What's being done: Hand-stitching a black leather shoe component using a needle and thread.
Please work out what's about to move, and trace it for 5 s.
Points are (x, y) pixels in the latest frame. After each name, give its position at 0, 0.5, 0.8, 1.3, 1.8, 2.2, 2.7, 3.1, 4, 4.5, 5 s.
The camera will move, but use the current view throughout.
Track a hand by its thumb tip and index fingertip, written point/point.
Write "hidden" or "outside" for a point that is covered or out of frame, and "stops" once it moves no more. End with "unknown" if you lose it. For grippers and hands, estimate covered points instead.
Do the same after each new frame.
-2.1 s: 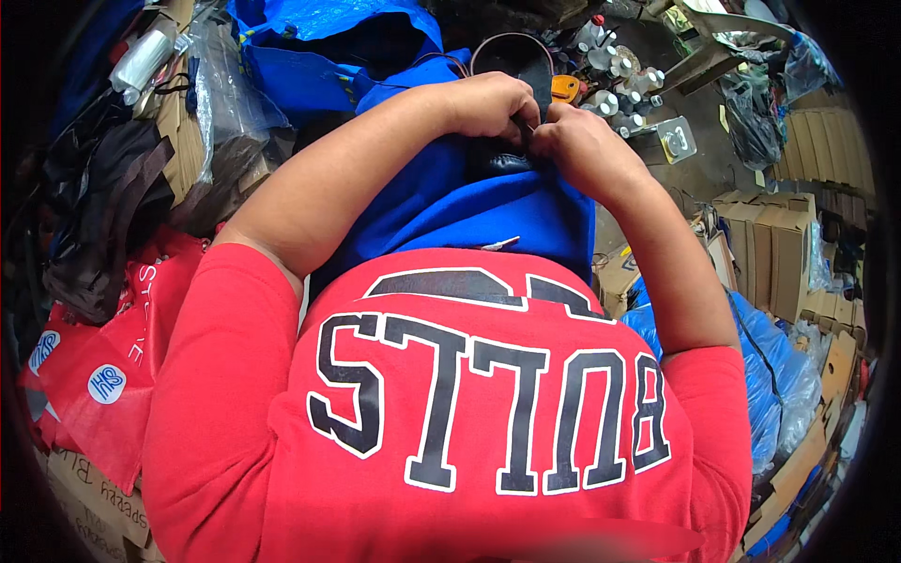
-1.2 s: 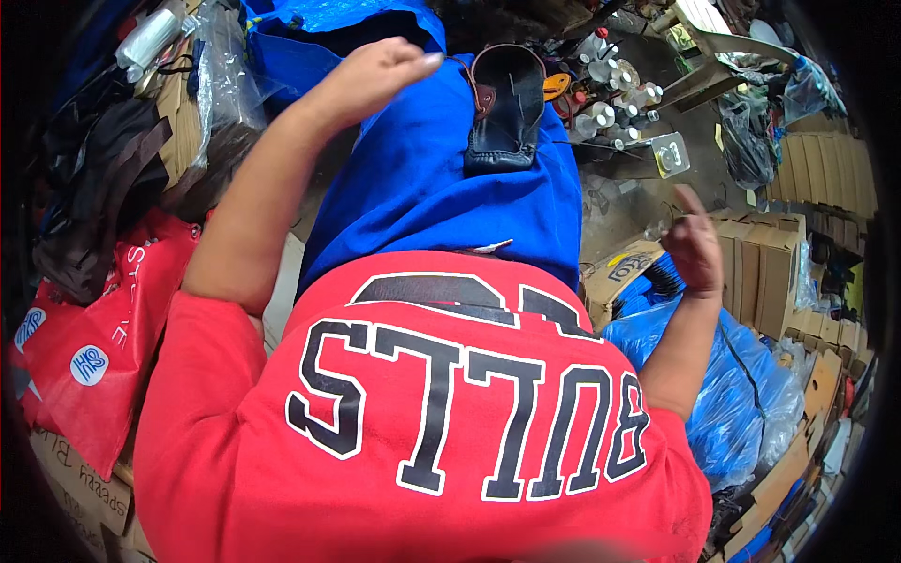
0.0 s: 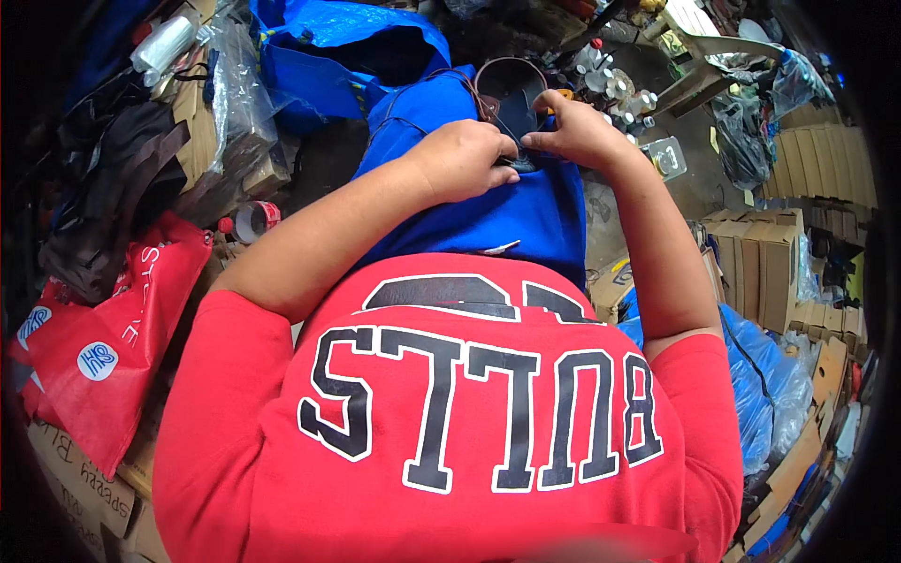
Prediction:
metal sewing needle: hidden hidden hidden (558, 162) (541, 159) (539, 158) (540, 159) (541, 158) (534, 155) stops
dark stitching thread: (422, 84) (422, 84) (437, 77) (548, 170) (533, 153) (533, 154) (532, 153) (533, 153) (525, 147) (507, 140) (519, 143)
left hand: (512, 178)/(509, 157) (512, 150)/(519, 134) (538, 151)/(540, 133) (530, 144)/(535, 137) (525, 145)/(539, 144) (529, 146)/(542, 145) (520, 151)/(540, 146) (521, 152)/(543, 148) (511, 130)/(541, 121) (481, 147)/(490, 144) (492, 146)/(504, 145)
right hand: (529, 134)/(539, 108) (539, 149)/(549, 145) (551, 174)/(548, 169) (580, 181)/(572, 166) (566, 172)/(555, 160) (561, 168)/(549, 156) (559, 172)/(549, 160) (563, 168)/(549, 157) (548, 167)/(542, 154) (551, 185)/(536, 162) (556, 168)/(538, 156)

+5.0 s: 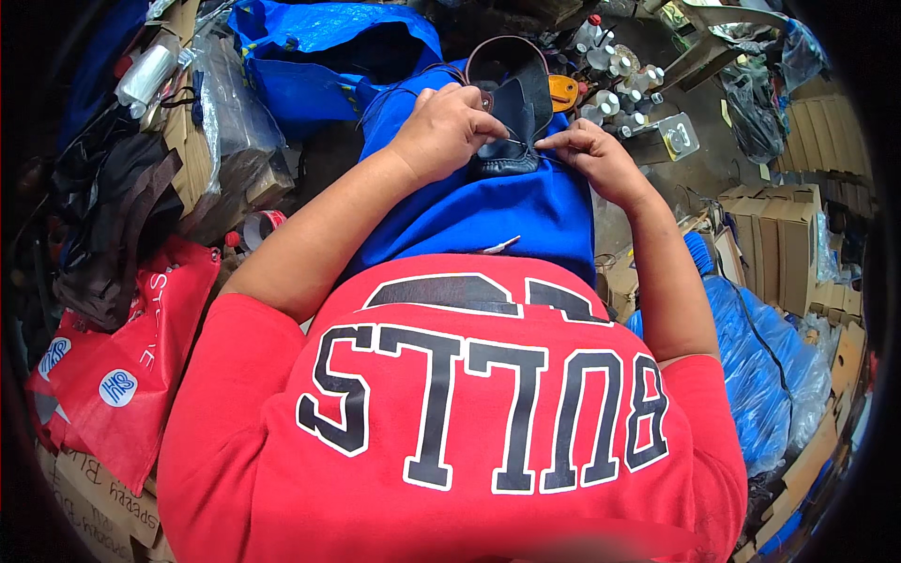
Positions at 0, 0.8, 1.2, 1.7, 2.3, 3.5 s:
black leather shoe: (508, 107) (509, 108) (509, 101) (512, 102) (510, 102) (501, 82)
metal sewing needle: (531, 145) (532, 144) (532, 143) (532, 148) (559, 147) hidden
dark stitching thread: (518, 135) (415, 85) (405, 89) (408, 87) (410, 89) (576, 117)
left hand: (489, 140)/(502, 138) (503, 144)/(513, 139) (509, 148)/(508, 137) (507, 143)/(509, 137) (506, 145)/(507, 144) (555, 172)/(554, 173)
right hand: (560, 158)/(539, 146) (557, 162)/(537, 145) (544, 155)/(537, 140) (541, 153)/(546, 150) (590, 148)/(593, 147) (602, 102)/(590, 104)

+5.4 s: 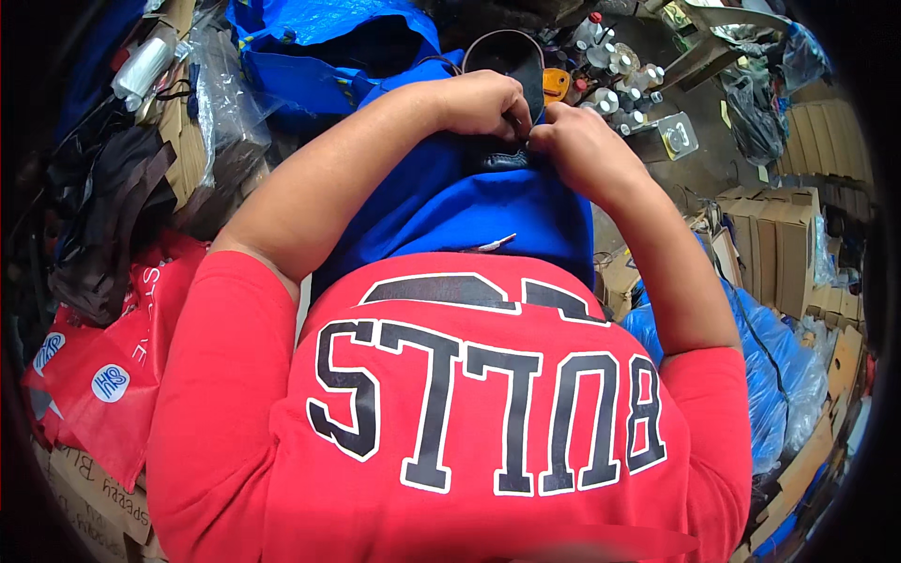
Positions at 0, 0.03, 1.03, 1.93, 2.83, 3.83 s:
metal sewing needle: hidden hidden (612, 175) hidden (611, 151) (545, 149)
dark stitching thread: (439, 61) (440, 60) (473, 83) (515, 122) (571, 179) (533, 145)
left hand: (504, 144)/(525, 138) (506, 143)/(524, 135) (426, 22)/(457, 56) (486, 80)/(457, 67) (539, 144)/(543, 131) (534, 135)/(548, 134)
right hand: (552, 149)/(532, 145) (550, 148)/(532, 145) (629, 190)/(621, 183) (524, 130)/(537, 107) (624, 161)/(628, 153) (572, 172)/(560, 153)

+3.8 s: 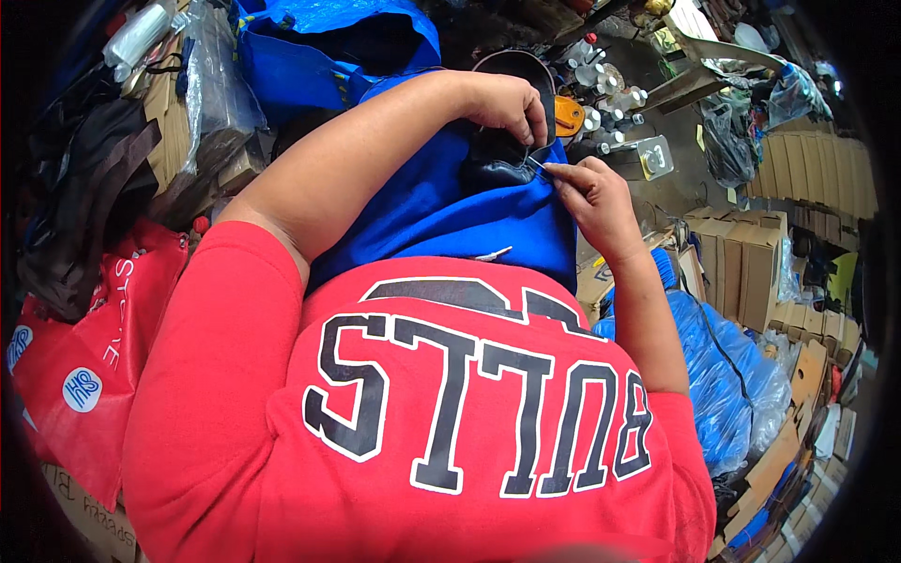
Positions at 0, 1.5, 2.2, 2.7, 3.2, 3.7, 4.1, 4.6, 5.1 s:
dark stitching thread: (525, 158) (532, 161) (508, 149) (518, 153) (415, 82) (412, 84) (411, 84) (429, 84) (435, 83)
left hand: (525, 148)/(538, 148) (520, 154)/(538, 150) (474, 137)/(487, 136) (492, 142)/(511, 144) (496, 145)/(513, 146) (491, 153)/(502, 144) (509, 164)/(507, 155) (496, 146)/(497, 144) (503, 153)/(506, 148)
right hand: (561, 187)/(550, 168) (544, 173)/(543, 162) (550, 182)/(537, 162) (556, 176)/(534, 158) (552, 179)/(533, 159) (542, 176)/(533, 156) (530, 164)/(531, 159) (558, 177)/(556, 169) (585, 154)/(584, 147)

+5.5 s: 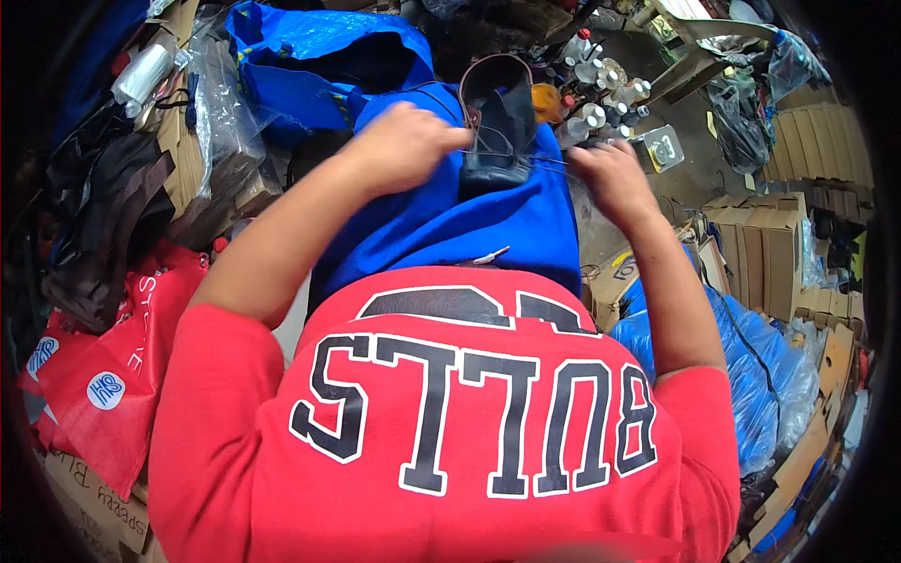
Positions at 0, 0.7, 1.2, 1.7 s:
metal sewing needle: (555, 160) (602, 198) (587, 176) (527, 158)
dark stitching thread: (496, 145) (421, 120) (526, 157) (529, 168)
left hand: (439, 146)/(438, 142) (321, 99)/(321, 91) (443, 116)/(463, 87) (515, 155)/(520, 144)
right hand: (589, 170)/(583, 168) (616, 211)/(613, 203) (601, 191)/(598, 179) (542, 167)/(536, 158)

